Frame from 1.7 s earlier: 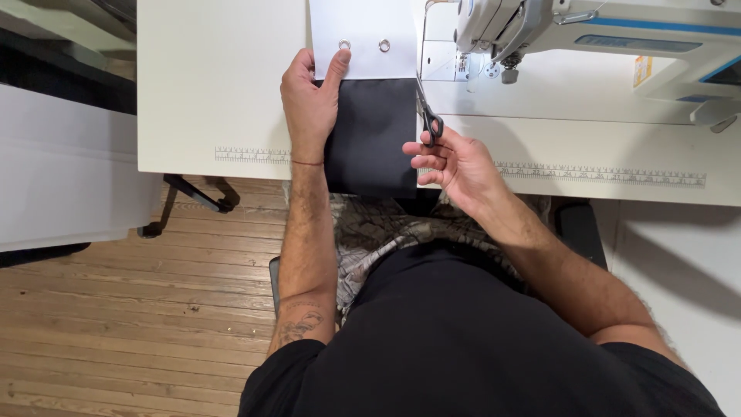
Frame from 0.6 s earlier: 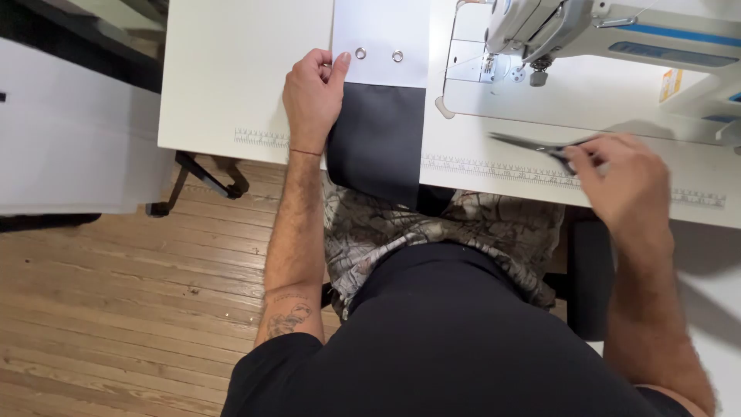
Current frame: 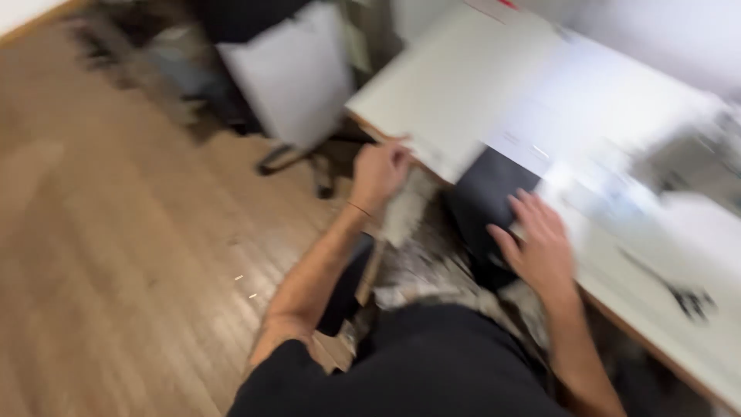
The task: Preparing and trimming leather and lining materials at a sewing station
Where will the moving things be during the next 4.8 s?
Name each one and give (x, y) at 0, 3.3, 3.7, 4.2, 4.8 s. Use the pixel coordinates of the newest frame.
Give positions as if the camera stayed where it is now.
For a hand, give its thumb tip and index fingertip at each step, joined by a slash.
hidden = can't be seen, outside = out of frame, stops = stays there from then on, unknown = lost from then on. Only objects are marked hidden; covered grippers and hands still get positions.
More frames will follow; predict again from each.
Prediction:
black leather strip with white eyelet panel: (492, 191) outside outside outside outside
white lining piece: hidden outside outside outside (367, 367)
left hand: (412, 151)/(411, 144) outside outside outside outside/(369, 412)
right hand: (491, 229)/(512, 198) outside outside (371, 398)/(374, 381) (446, 411)/(460, 405)

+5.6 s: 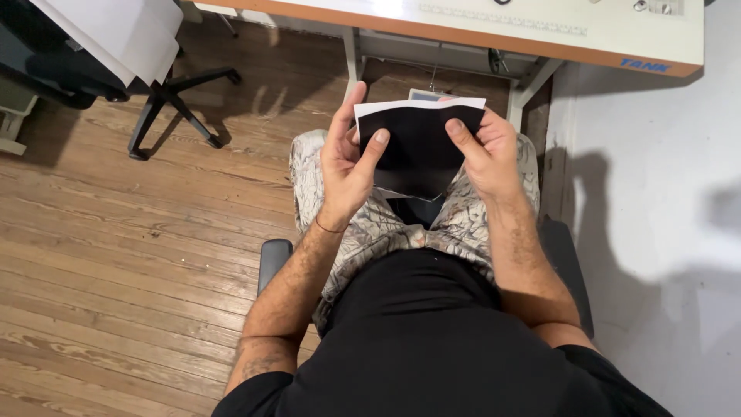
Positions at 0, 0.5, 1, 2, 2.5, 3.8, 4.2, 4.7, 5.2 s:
black leather strip with white eyelet panel: (417, 153) (412, 158) (435, 148) outside outside outside outside outside outside
left hand: (381, 130)/(353, 83) (364, 137)/(377, 137) (391, 157)/(391, 156) outside outside outside outside outside outside
right hand: (445, 117)/(444, 112) (451, 114)/(447, 127) (496, 98)/(487, 103) outside (397, 0)/outside outside outside outside outside

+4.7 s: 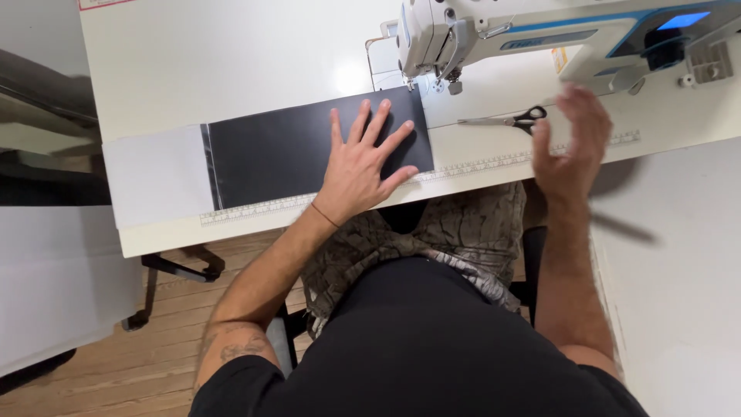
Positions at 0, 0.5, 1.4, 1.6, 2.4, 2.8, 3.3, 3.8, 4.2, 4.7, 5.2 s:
black leather strip with white eyelet panel: (289, 154) (290, 155) (289, 145) (290, 144) (288, 141) (289, 141) (291, 133) (287, 120) (286, 113) (282, 109) (280, 96)
left hand: (416, 171)/(410, 124) (413, 169)/(410, 128) (412, 161)/(409, 121) (412, 163)/(410, 122) (411, 167)/(406, 127) (410, 168)/(405, 127) (396, 156)/(389, 113) (380, 146)/(381, 104) (378, 141)/(379, 98) (372, 129)/(376, 91) (370, 118)/(375, 80)
right hand: (540, 120)/(554, 100) (573, 116)/(618, 86) (576, 114)/(597, 94) (580, 113)/(597, 93) (594, 115)/(605, 100) (596, 117)/(618, 99) stops

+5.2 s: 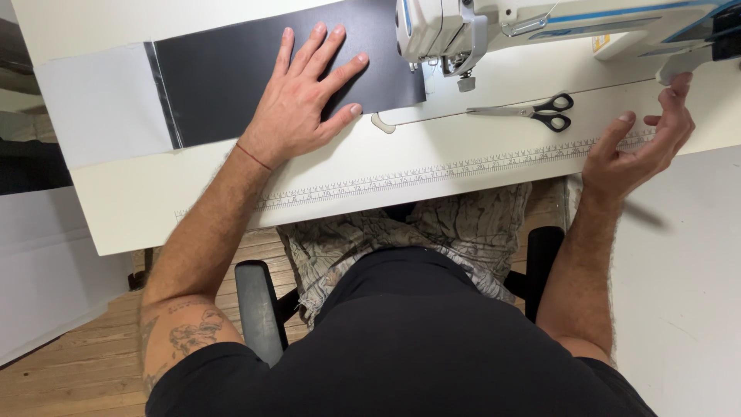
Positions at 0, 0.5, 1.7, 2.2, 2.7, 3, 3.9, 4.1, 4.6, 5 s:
black leather strip with white eyelet panel: (249, 79) (244, 65) (232, 59) (235, 68) stops
left hand: (360, 107)/(367, 58) (357, 93)/(364, 44) (355, 73)/(358, 23) (356, 83)/(362, 33) (358, 89)/(363, 40) (355, 86)/(360, 37) (353, 75)/(355, 30) stops
right hand: (635, 115)/(665, 94) (633, 115)/(663, 94) (639, 105)/(650, 98) (636, 112)/(646, 103) (640, 114)/(666, 97) (636, 115)/(648, 100) (636, 113)/(633, 121) (636, 112)/(631, 121) (634, 117)/(633, 118) (641, 111)/(637, 123)

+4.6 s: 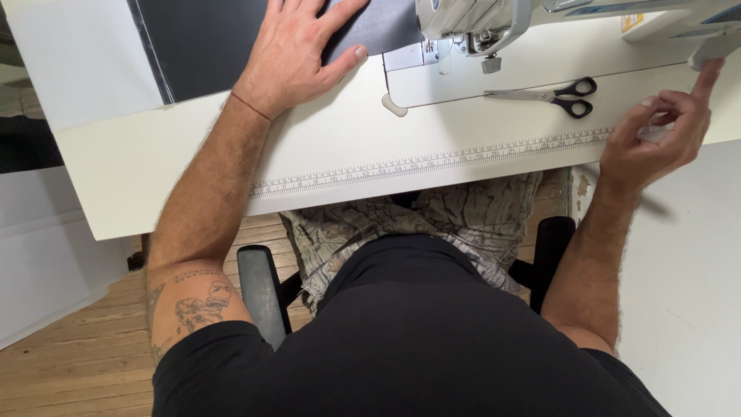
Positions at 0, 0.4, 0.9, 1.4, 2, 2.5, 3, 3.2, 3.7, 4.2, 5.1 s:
black-handled scissors: (552, 96) (552, 96) (552, 96) (552, 96) (542, 99) (523, 111) (392, 149) (384, 113) (366, 95) (363, 73) (566, 82)
black leather strip with white eyelet panel: (232, 41) (236, 42) (235, 35) (223, 47) (221, 69) (220, 109) (228, 125) (252, 149) (282, 140) (284, 129) (309, 124)
left hand: (362, 47)/outside (363, 50)/outside (364, 46)/outside (360, 42)/outside (350, 43)/outside (340, 50)/outside (340, 56)/(286, 12) (343, 49)/(269, 6) outside outside (309, 29)/(277, 18)
right hand: (659, 102)/(657, 103) (667, 96)/(661, 109) (660, 103)/(658, 100) (634, 99)/(634, 102) (564, 119)/(572, 97) (530, 145)/(545, 131) (403, 170)/(387, 188) (388, 131)/(377, 151) (373, 111)/(356, 137) (368, 87)/(353, 110) (374, 171)/(362, 138)

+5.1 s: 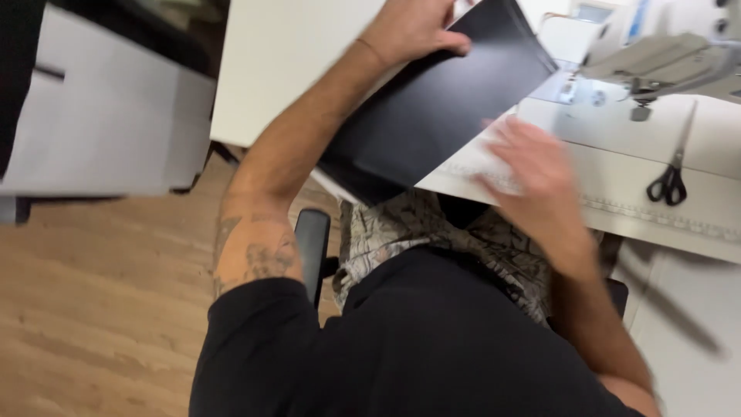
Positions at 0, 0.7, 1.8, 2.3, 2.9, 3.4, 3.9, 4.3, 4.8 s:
black leather strip with white eyelet panel: (423, 122) (396, 128) (227, 262) (338, 199) (408, 159) (349, 182) (306, 181) (301, 180) (352, 168)
white lining piece: hidden hidden (272, 195) (368, 101) (740, 238) (546, 194) (509, 189) (567, 188) (592, 247)
left hand: (466, 45)/(443, 28) (317, 184)/(289, 180) (96, 158)/(113, 131) unknown
right hand: (479, 176)/(487, 142) (394, 181)/(395, 136) (338, 155)/(351, 150) (349, 223)/(338, 165) (715, 278)/(701, 262) (588, 193)/(571, 182) (566, 213)/(541, 204) (650, 231)/(665, 232) (588, 308)/(622, 289)

